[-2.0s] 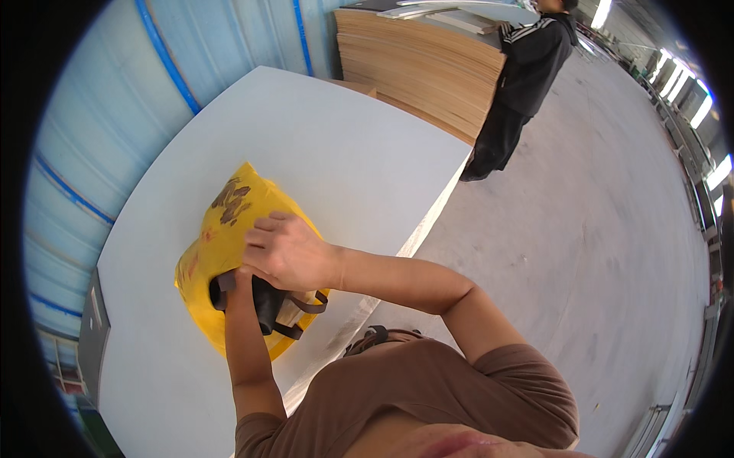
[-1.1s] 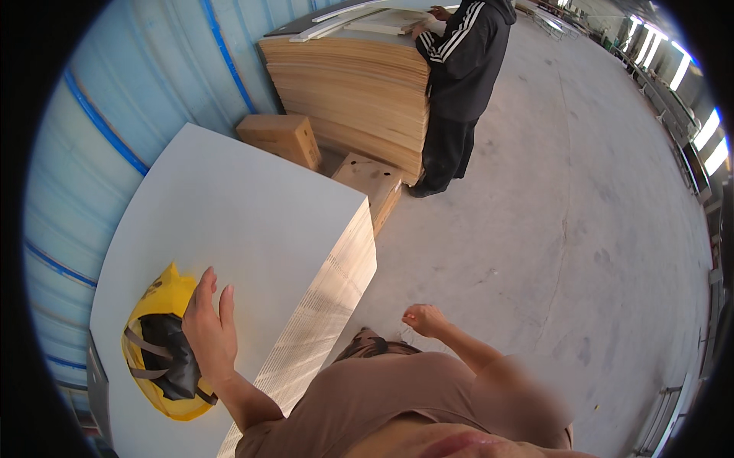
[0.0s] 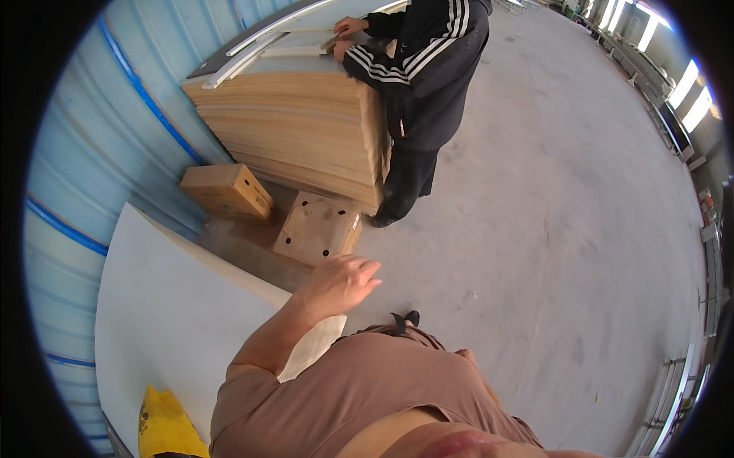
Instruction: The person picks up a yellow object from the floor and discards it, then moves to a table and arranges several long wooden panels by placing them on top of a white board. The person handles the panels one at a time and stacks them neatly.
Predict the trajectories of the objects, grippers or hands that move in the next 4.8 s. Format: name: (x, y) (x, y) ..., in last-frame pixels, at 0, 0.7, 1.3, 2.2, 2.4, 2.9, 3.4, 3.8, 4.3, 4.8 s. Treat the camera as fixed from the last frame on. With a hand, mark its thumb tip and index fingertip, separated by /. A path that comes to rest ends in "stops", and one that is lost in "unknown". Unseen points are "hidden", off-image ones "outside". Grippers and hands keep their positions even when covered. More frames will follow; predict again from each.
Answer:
left hand: (374, 284)/(372, 271) (413, 192)/(415, 184) (508, 137)/(515, 142) (546, 173)/(546, 167) (543, 173)/(543, 166) (425, 134)/(423, 130) (404, 122)/(403, 116) (370, 98)/(370, 97) (334, 100)/(337, 95) (324, 105)/(325, 102)
right hand: (450, 354)/(451, 357) (438, 269)/(439, 271) (460, 144)/(442, 152) (487, 150)/(487, 177) (480, 150)/(484, 179) (376, 149)/(382, 171) (353, 143)/(364, 160) (322, 127)/(323, 145) (302, 127)/(299, 142) (306, 141)/(304, 152)

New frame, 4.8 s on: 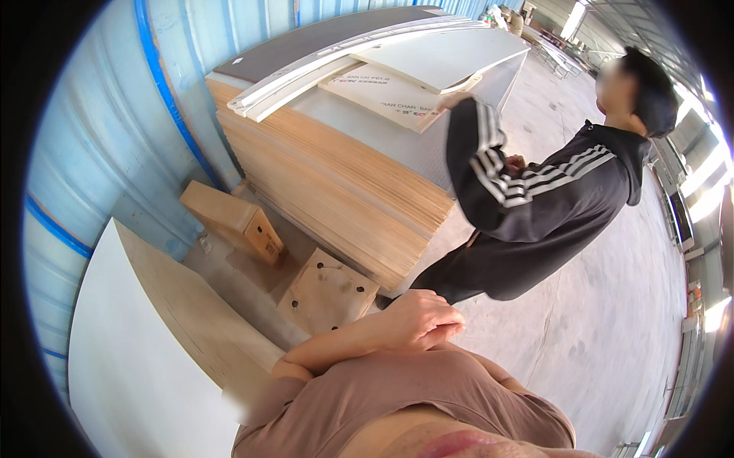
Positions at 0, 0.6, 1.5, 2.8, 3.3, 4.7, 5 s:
long white strip with printed film: (338, 50) (338, 50) (374, 31) (345, 35) (339, 43) (340, 42) (325, 49)
left hand: (455, 331)/(457, 327) (388, 235)/(387, 233) (333, 48)/(329, 49) (272, 66)/(267, 69) (264, 75)/(260, 77) (272, 82)/(263, 79) (259, 89)/(249, 84)
right hand: (384, 311)/(377, 319) (403, 268)/(400, 270) (436, 169)/(440, 155) stops

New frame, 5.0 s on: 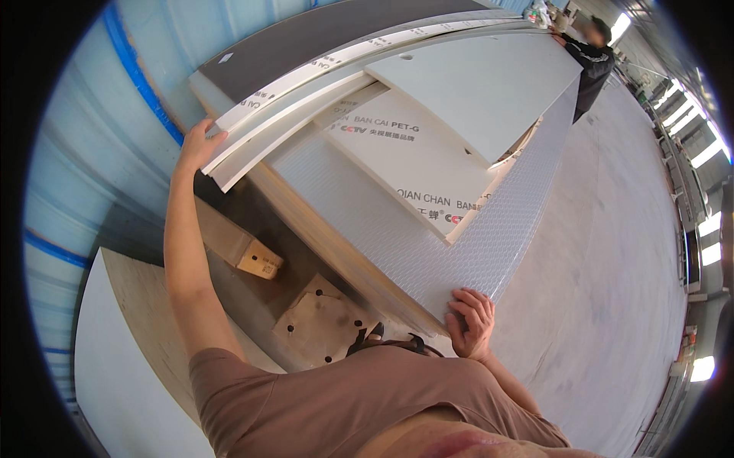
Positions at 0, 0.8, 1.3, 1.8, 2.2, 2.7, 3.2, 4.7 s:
long white strip with printed film: (321, 64) (364, 43) (364, 43) (364, 43) (364, 43) hidden hidden hidden
left hand: (224, 134)/(212, 122) (248, 140)/(239, 121) (231, 150)/(220, 136) (331, 107)/(331, 88) (409, 113)/(422, 99) (471, 176)/(488, 169) (376, 206)/(374, 200) (420, 249)/(416, 248)
right hand: (451, 315)/(456, 304) (458, 303)/(464, 293) (458, 300)/(464, 290) (478, 262)/(501, 246) (517, 301)/(514, 297) (512, 320)/(511, 323) (663, 318)/(673, 341) (489, 437)/(510, 436)

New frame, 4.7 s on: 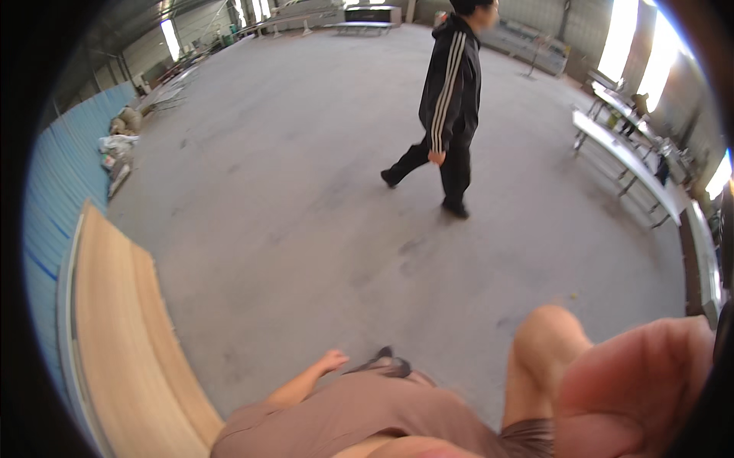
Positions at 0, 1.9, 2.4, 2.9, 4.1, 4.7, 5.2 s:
crumpled yellow wad: (573, 297) (573, 297) (573, 297) (573, 297) (573, 297) (573, 297) (465, 271)
translucent yellow tape scrap: hidden (532, 285) (532, 285) (532, 285) hidden (359, 311) hidden
left hand: (350, 359)/(348, 362) (375, 248)/(372, 250) (394, 253)/(391, 255) (414, 247)/(412, 248) (247, 220)/(261, 213) (233, 255)/(248, 246) (226, 281)/(239, 271)

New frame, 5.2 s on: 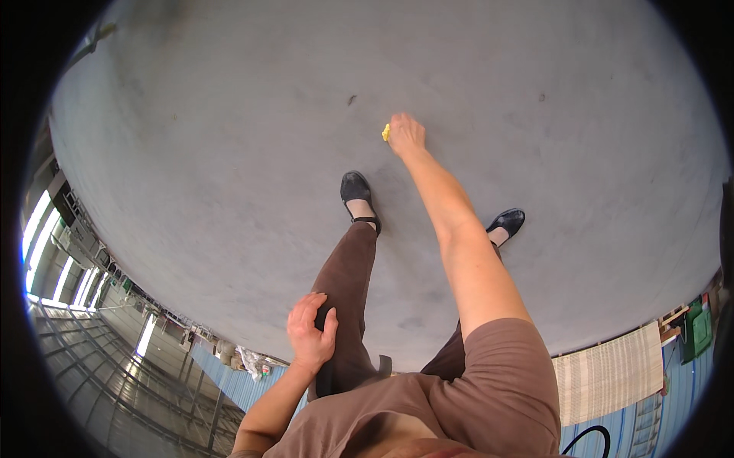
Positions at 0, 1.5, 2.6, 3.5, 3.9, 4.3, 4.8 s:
crumpled yellow wad: (387, 133) (590, 127) (663, 52) (670, 94) (673, 99) (674, 104) (680, 128)
translucent yellow tape scrap: hidden (549, 174) (650, 73) (663, 104) (665, 106) (669, 109) (678, 130)
left hand: (332, 311)/(324, 297) (444, 206)/(434, 214) (624, 73)/(624, 81) (654, 104)/(653, 105) (660, 103)/(659, 106) (665, 107)/(665, 109) (662, 123)/(659, 122)
right hand: (396, 126)/(397, 124) (530, 176)/(523, 177) (636, 82)/(639, 74) (660, 105)/(659, 108) (664, 107)/(663, 109) (668, 111)/(666, 111) (678, 131)/(677, 133)

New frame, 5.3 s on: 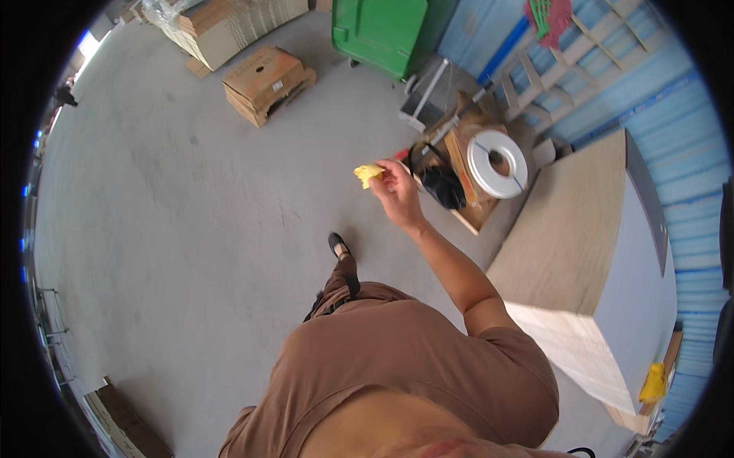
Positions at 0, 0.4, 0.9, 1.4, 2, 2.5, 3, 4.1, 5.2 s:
crumpled yellow wad: (367, 174) (451, 34) outside hidden hidden hidden hidden hidden hidden
translucent yellow tape scrap: (369, 174) (454, 35) outside hidden hidden hidden hidden hidden hidden
left hand: (304, 341)/(301, 344) (276, 256)/(279, 261) (329, 308)/(335, 317) (351, 328)/(360, 334) (308, 320)/(312, 319) (429, 298)/(432, 294) (336, 374)/(339, 370) (345, 411)/(348, 408) (337, 434)/(340, 431)
right hand: (374, 183)/(379, 167) (447, 36)/(460, 25) (416, 24)/(422, 10) (394, 200)/(402, 203) (331, 194)/(336, 190) (306, 206)/(309, 202) (305, 214)/(308, 209) (293, 233)/(297, 227) (294, 271)/(298, 268)

